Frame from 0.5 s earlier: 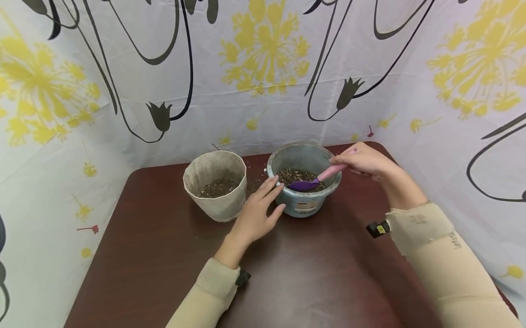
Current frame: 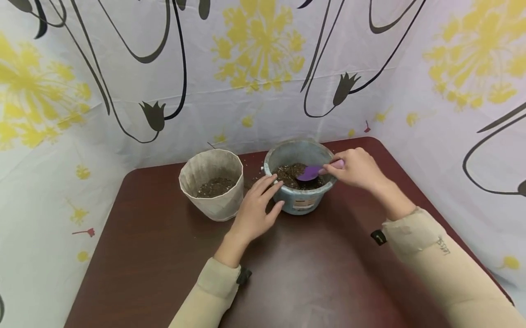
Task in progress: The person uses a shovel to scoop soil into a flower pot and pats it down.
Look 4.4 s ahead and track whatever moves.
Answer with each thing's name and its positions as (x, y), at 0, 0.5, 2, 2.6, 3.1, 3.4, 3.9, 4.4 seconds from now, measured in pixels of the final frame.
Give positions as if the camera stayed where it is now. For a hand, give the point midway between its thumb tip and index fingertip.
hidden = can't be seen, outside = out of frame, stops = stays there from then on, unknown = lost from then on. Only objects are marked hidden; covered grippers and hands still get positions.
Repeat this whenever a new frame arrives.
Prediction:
purple shovel with pink handle: (321, 170) (335, 167) (319, 173) (316, 170) (320, 167) (320, 167) (318, 158) (295, 154)
left hand: (288, 191) (289, 192) (289, 192) (288, 192) (287, 190) (286, 188) (258, 185) (213, 190)
right hand: (331, 165) (340, 145) (335, 172) (337, 169) (343, 172) (344, 171) (341, 162) (318, 157)

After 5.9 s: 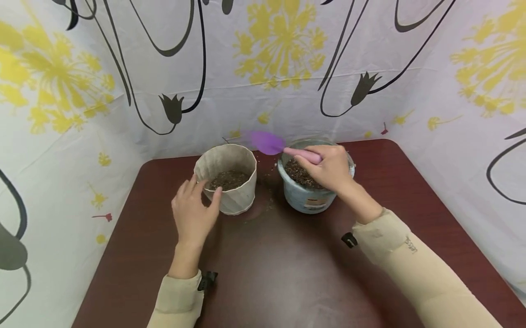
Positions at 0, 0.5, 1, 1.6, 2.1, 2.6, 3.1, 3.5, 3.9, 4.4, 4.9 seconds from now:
purple shovel with pink handle: (284, 149) (336, 157) (336, 162) (337, 171) (334, 172) (333, 175) (333, 176) (335, 172) (330, 172) (334, 168) (335, 162)
left hand: (219, 185) (267, 183) (301, 187) (304, 183) (304, 183) (304, 183) (304, 183) (305, 183) (304, 183) (302, 182) (278, 174)
right hand: (303, 155) (349, 157) (346, 156) (352, 168) (351, 170) (353, 172) (357, 172) (363, 173) (354, 176) (351, 171) (352, 163)

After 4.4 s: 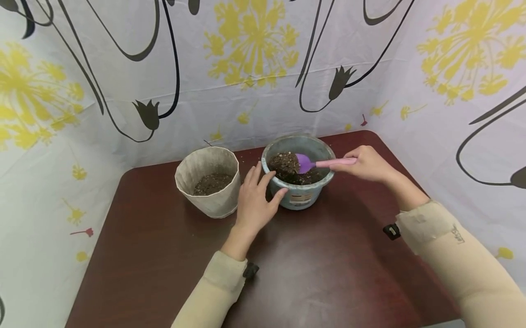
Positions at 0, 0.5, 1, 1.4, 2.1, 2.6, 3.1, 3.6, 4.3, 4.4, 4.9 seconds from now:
purple shovel with pink handle: (315, 164) (315, 158) (295, 155) (264, 157) (234, 158) (264, 149) (315, 151) (315, 158) (315, 155) (318, 147) (305, 180)
left hand: (284, 180) (260, 174) (220, 181) (202, 187) (200, 190) (216, 179) (275, 188) (287, 186) stops
right hand: (331, 165) (331, 157) (309, 153) (286, 161) (260, 164) (282, 152) (331, 153) (335, 158) (333, 155) (339, 150) (322, 180)

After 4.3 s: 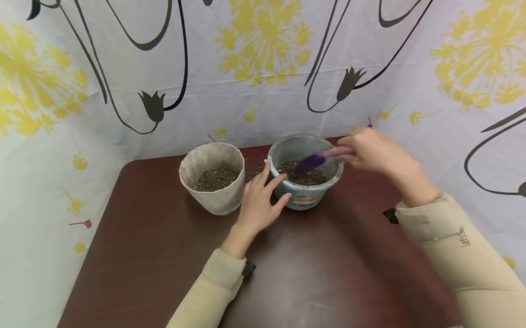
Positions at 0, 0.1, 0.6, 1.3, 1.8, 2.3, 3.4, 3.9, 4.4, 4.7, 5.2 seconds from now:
purple shovel with pink handle: (324, 156) (327, 147) (312, 180) (330, 150) (323, 171) (311, 173) (321, 166) (329, 164) (329, 163) (328, 162) (317, 156)
left hand: (293, 185) (293, 184) (291, 183) (292, 184) (293, 183) (291, 178) (291, 177) (291, 177) (291, 178) (282, 176) (239, 174)
right hand: (342, 157) (349, 152) (330, 181) (343, 151) (338, 170) (327, 171) (339, 165) (344, 165) (346, 164) (344, 162) (333, 156)

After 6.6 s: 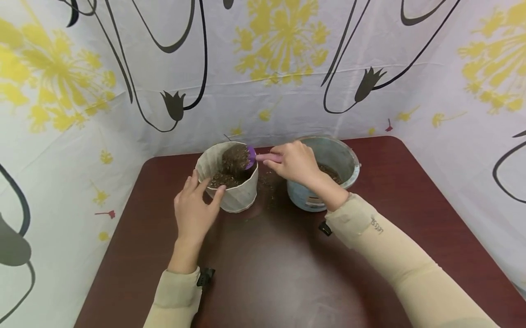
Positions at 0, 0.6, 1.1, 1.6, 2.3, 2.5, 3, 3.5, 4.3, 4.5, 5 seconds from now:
purple shovel with pink handle: (256, 158) (255, 153) (292, 148) (332, 159) (343, 156) (339, 155) (336, 162) (324, 174) (328, 172) (331, 169) (340, 168)
left hand: (221, 183) (221, 183) (233, 176) (275, 175) (304, 178) stops
right hand: (272, 158) (276, 159) (309, 151) (348, 160) (361, 159) (350, 157) (352, 166) (345, 171) (344, 167) (347, 166) (357, 168)

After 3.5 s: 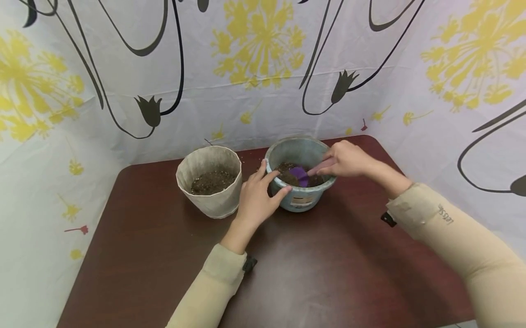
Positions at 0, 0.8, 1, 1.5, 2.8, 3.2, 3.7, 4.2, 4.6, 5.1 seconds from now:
purple shovel with pink handle: (307, 174) (311, 172) (313, 168) (322, 168) (273, 151) (246, 152) (242, 152) (289, 145) (323, 154) (306, 168)
left hand: (290, 179) (288, 182) (288, 182) (288, 182) (208, 178) (201, 183) (201, 182) (225, 174) (257, 172) (287, 177)
right hand: (327, 170) (325, 166) (329, 165) (338, 166) (288, 148) (260, 154) (265, 160) (306, 145) (336, 154) (323, 170)

